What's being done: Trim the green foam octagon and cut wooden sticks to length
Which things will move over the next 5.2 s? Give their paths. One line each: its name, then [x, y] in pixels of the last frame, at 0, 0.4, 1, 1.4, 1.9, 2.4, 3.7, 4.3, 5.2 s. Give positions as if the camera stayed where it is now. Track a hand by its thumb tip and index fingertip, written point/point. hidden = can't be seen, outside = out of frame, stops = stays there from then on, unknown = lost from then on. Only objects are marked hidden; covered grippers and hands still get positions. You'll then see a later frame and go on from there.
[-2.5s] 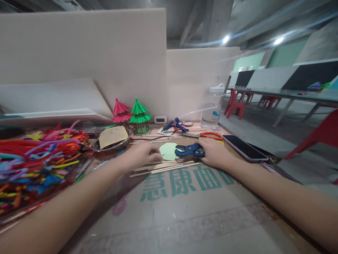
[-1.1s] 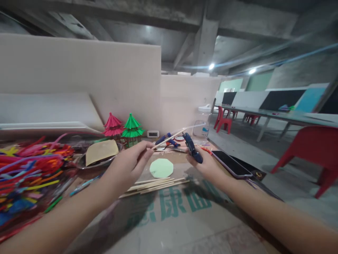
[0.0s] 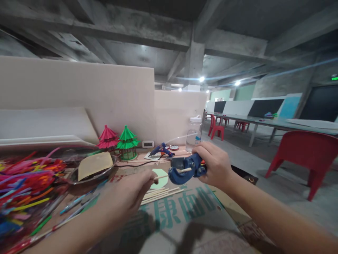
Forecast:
blue cutting pliers: [187, 169] [189, 169] [183, 165] [175, 186] [173, 188] [173, 187] [180, 165] [182, 171] [184, 180]
wooden stick: [170, 175] [172, 176] [156, 165] [138, 178] [126, 180] stops
wooden stick: hidden hidden hidden hidden [145, 164] hidden [156, 161] [170, 174] [177, 184]
left hand: [151, 183]/[155, 186] [154, 186]/[152, 194] [145, 174]/[144, 179] [131, 180]/[135, 180] [137, 167]/[140, 166] unknown
right hand: [196, 163]/[192, 157] [194, 168]/[191, 162] [183, 169]/[181, 162] [184, 189]/[179, 180] [183, 190]/[177, 180] [183, 189]/[177, 179] [177, 177]/[178, 161] [192, 171]/[185, 160] [192, 174]/[185, 165]

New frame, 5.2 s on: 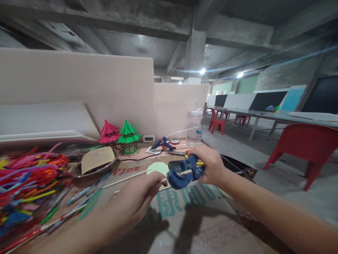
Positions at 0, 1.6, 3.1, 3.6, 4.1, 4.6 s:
blue cutting pliers: [186, 171] [176, 141] [186, 152] [189, 155] stops
wooden stick: [178, 175] [127, 179] [127, 179] [128, 181] [145, 176] [169, 170]
tan sandpaper sheet: [98, 159] [98, 159] hidden [102, 158] [179, 191] [173, 226]
left hand: [160, 186]/[164, 191] [166, 179]/[169, 175] unknown
right hand: [193, 166]/[186, 157] [164, 141]/[166, 158] [192, 156]/[193, 151] [148, 177]/[147, 179] unknown

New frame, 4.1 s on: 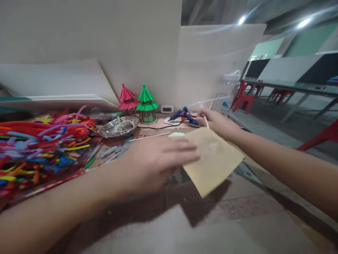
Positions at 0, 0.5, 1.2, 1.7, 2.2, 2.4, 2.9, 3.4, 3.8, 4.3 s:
wooden stick: [170, 138] [211, 130] [207, 140] [194, 143] [198, 146] [196, 144] [183, 154] [183, 154] [183, 155] [214, 138]
tan sandpaper sheet: [210, 159] [197, 188] [199, 189] stops
left hand: [173, 158]/[196, 156] [162, 155]/[165, 155] [171, 174]/[175, 174] [181, 189]/[185, 184] [180, 189]/[184, 186] [180, 188]/[185, 185] [184, 174]/[185, 176] [185, 178]/[184, 178] [184, 176]/[185, 180] [195, 170]/[208, 172]

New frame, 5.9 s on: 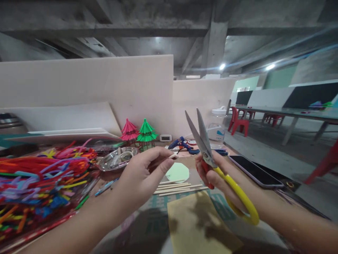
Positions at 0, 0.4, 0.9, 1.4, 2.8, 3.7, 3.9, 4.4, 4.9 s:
yellow and red scissors: hidden [206, 184] [206, 178] [208, 178] [207, 178] [208, 178] [210, 178] [209, 173] [206, 174]
left hand: [173, 160]/[174, 161] [176, 165]/[182, 169] [173, 169]/[187, 170] [173, 171]/[188, 169] [172, 171]/[190, 164] [172, 173]/[182, 177] [173, 171]/[180, 176] [178, 163]/[180, 163] [177, 168]/[184, 170]

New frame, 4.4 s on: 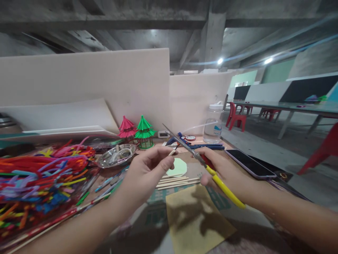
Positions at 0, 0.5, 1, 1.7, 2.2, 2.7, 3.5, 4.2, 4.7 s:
yellow and red scissors: [205, 166] [201, 167] [202, 169] [203, 166] [207, 150] [206, 155] [200, 169] [202, 170] [201, 167]
left hand: [174, 157]/[176, 157] [173, 162]/[180, 164] [171, 165]/[182, 168] [172, 155]/[175, 167] [172, 149]/[176, 149] [172, 151]/[172, 157] [176, 160]/[177, 162] [176, 163]/[177, 164] [175, 160]/[174, 161]
right hand: [195, 179]/[191, 155] [192, 187]/[188, 157] [193, 189]/[190, 158] [193, 172]/[196, 165] [200, 152]/[200, 151] [198, 165]/[196, 148] [192, 185]/[189, 162] [193, 184]/[190, 160] [191, 185]/[188, 157]

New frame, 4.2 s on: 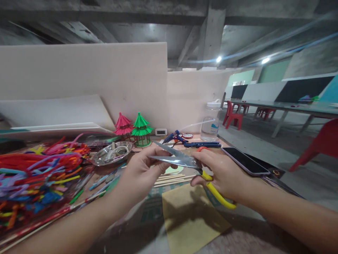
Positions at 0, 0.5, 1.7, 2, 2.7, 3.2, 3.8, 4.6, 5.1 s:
wooden stick: hidden hidden hidden [168, 152] [163, 170] [138, 160] [138, 160] hidden hidden
wooden stick: hidden hidden hidden hidden hidden [164, 182] [160, 183] [164, 154] [158, 159]
yellow and red scissors: [199, 168] [197, 165] [199, 167] [201, 153] [201, 154] [201, 153] [197, 154] [200, 160] [195, 171]
left hand: [172, 161]/[173, 162] [171, 158]/[171, 158] [171, 160]/[173, 162] [166, 155]/[170, 162] [168, 172]/[168, 176] [171, 177]/[165, 181] [167, 177]/[163, 184] [165, 155]/[163, 161] [167, 159]/[167, 158]
right hand: [189, 182]/[186, 158] [187, 183]/[185, 155] [191, 184]/[186, 157] [193, 160]/[195, 148] [197, 159]/[198, 151] [196, 160]/[198, 150] [193, 159]/[193, 149] [192, 168]/[190, 156] [188, 184]/[187, 162]

